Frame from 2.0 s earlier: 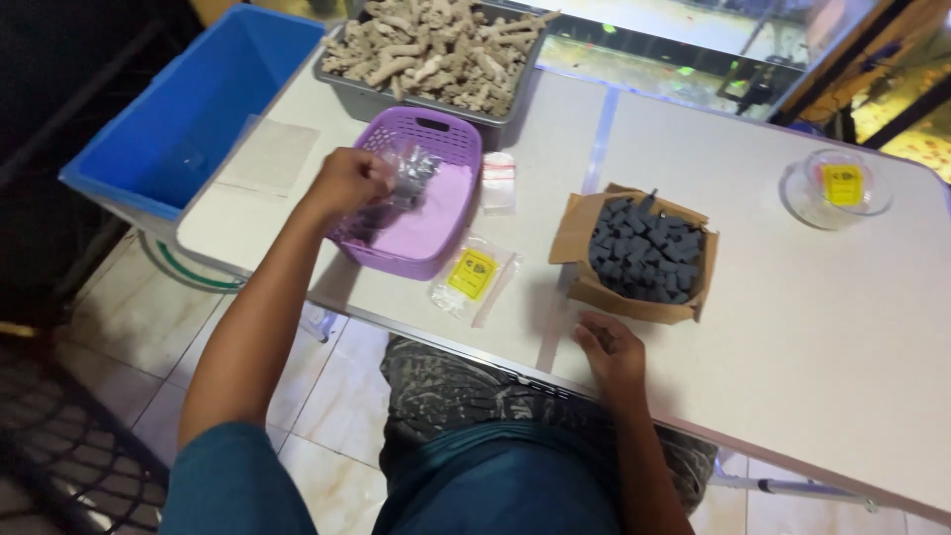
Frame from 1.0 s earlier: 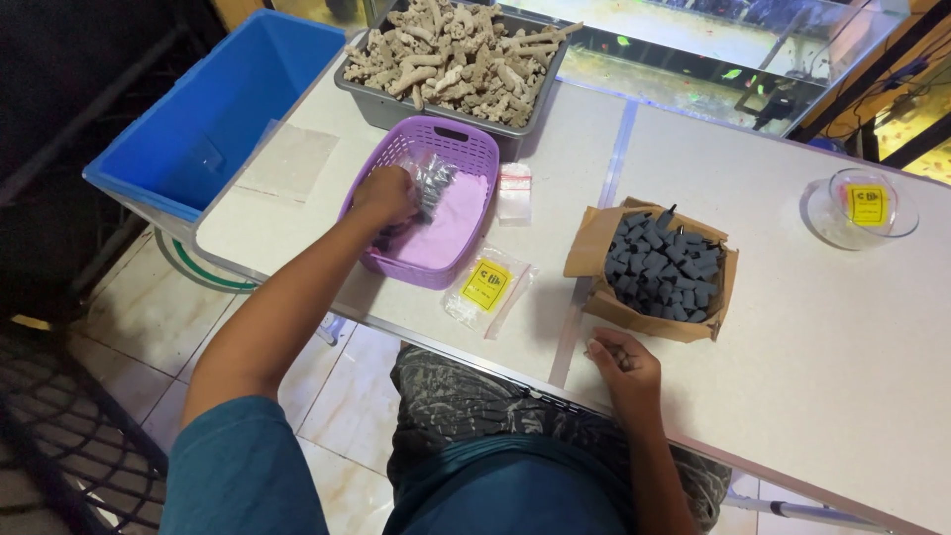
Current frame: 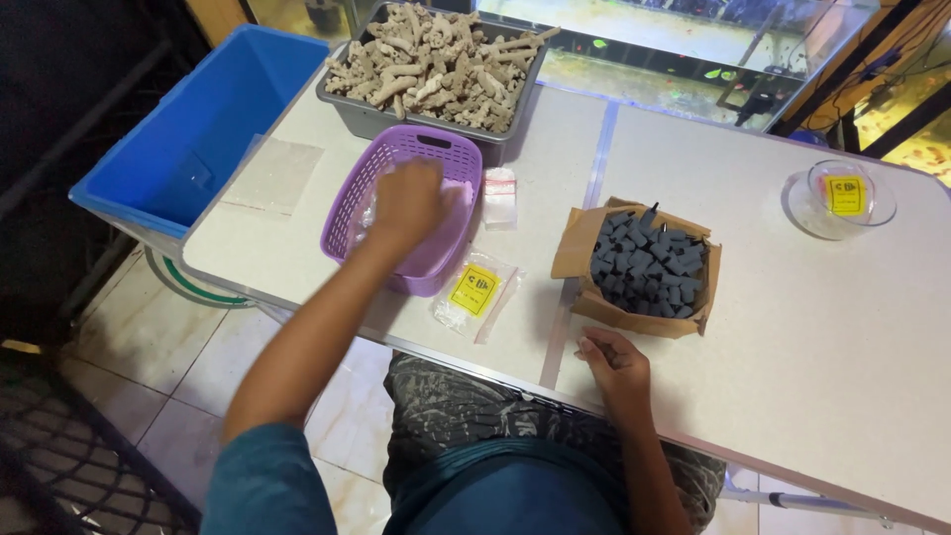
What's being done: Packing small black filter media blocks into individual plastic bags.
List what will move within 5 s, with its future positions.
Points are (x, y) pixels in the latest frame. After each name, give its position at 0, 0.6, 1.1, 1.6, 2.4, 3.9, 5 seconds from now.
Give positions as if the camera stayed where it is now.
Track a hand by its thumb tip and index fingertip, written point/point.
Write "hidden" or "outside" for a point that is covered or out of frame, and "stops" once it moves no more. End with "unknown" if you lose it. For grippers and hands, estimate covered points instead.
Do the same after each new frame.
small clear zip bag: hidden hidden (498, 207) (532, 243) (565, 317) (576, 342) (566, 346)
left hand: (455, 197)/(435, 186) (514, 233)/(521, 212) (500, 226)/(505, 229) (528, 236)/(535, 238) (557, 316)/(563, 308) (583, 339)/(587, 332) (576, 343)/(580, 343)
right hand: (583, 344)/(586, 331) (588, 340)/(588, 330) (594, 337)/(590, 329) (592, 337)/(589, 328) (609, 335)/(602, 337) (577, 345)/(579, 337) (577, 342)/(577, 341)

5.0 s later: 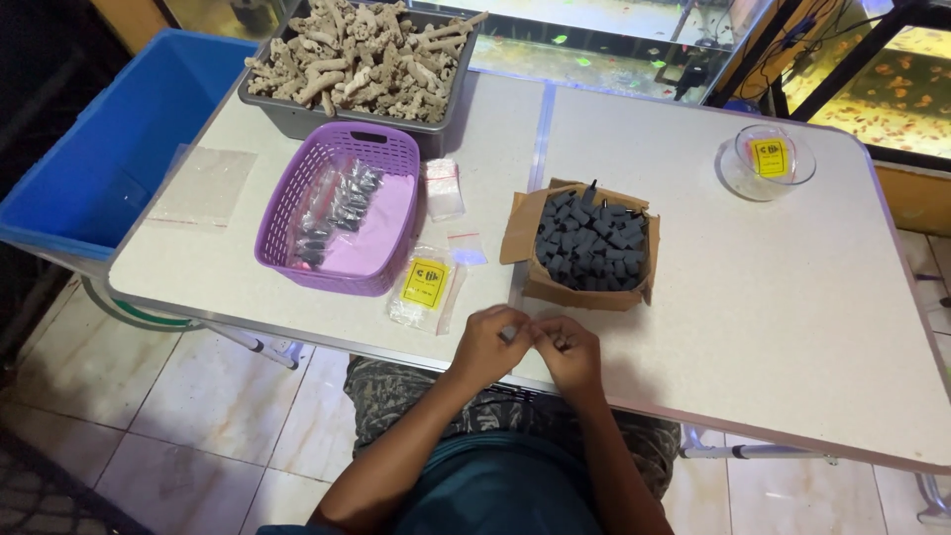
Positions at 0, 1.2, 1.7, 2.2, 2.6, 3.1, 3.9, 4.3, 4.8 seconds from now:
left hand: (529, 326)/(534, 325) (537, 327)/(535, 321) (527, 322)/(531, 306) (529, 316)/(532, 308) (526, 311)/(529, 309) (528, 328)/(522, 289) (540, 351)/(536, 316) (538, 344)/(535, 315) (537, 347)/(538, 295)

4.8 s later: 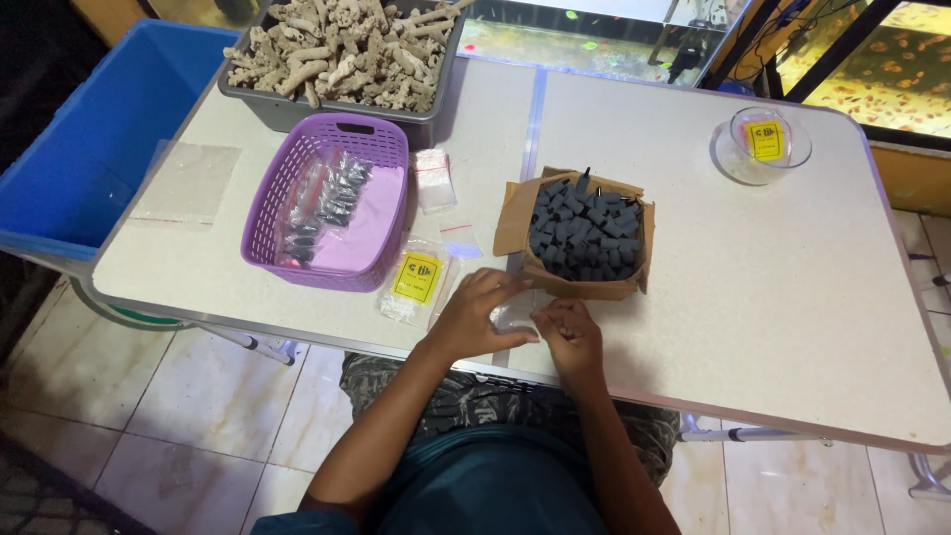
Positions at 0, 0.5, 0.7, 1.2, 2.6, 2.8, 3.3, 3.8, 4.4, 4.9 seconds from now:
left hand: (532, 338)/(532, 285) (530, 329)/(529, 295) (530, 328)/(528, 292) (528, 316)/(529, 283) (526, 319)/(528, 289) (522, 311)/(524, 288) (518, 309)/(513, 283) (519, 311)/(519, 273) (514, 304)/(522, 293) (519, 315)/(523, 299)
right hand: (534, 314)/(533, 321) (535, 311)/(530, 318) (564, 287)/(565, 292) (552, 265)/(566, 277) (533, 301)/(532, 301) (531, 299)/(522, 297) (499, 326)/(523, 277) (527, 313)/(533, 292) (530, 305)/(534, 285) (530, 306)/(533, 294)

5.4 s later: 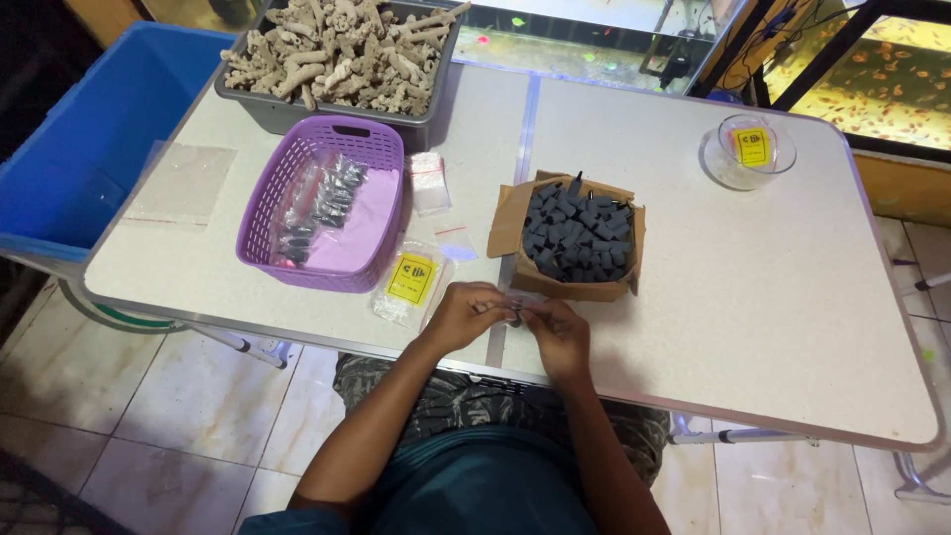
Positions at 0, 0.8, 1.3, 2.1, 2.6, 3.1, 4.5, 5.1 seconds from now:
left hand: (513, 310)/(518, 303) (510, 309)/(517, 310) (513, 308)/(520, 309) (511, 307)/(515, 306) (512, 308)/(519, 300) (511, 314)/(516, 300) (505, 316)/(513, 281) (509, 310)/(517, 297)

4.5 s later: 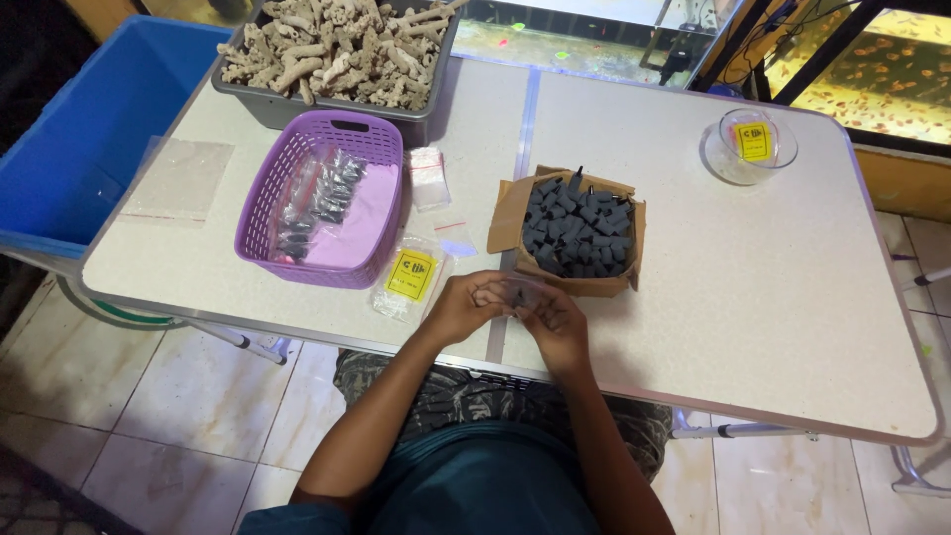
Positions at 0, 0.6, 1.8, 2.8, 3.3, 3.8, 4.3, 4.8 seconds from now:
small clear zip bag: (517, 294) (517, 297) (517, 305) (516, 310) stops
small black filter media block: (520, 297) (523, 300) (512, 317) (514, 317) (512, 321) stops
left hand: (505, 311)/(513, 277) (509, 305)/(517, 292) stops

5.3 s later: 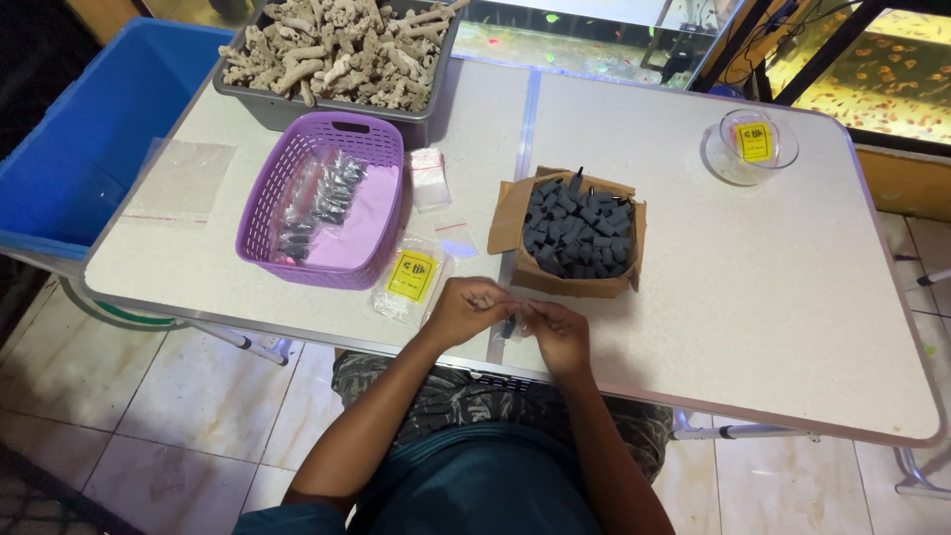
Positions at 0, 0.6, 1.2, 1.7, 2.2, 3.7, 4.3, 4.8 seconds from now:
small clear zip bag: (514, 318) (513, 319) (514, 313) (514, 302) (513, 302) (512, 298) (507, 299) (333, 205)
small black filter media block: (508, 327) (506, 328) (508, 322) (519, 307) (515, 302) (512, 298) (509, 300) (338, 217)
left hand: (518, 305)/(518, 302) (515, 304)/(519, 302) (514, 303)/(518, 303) (515, 308)/(520, 293) (512, 295)/(517, 288) (522, 315)/(520, 295) (505, 294)/(508, 282) (334, 208)/(328, 190)

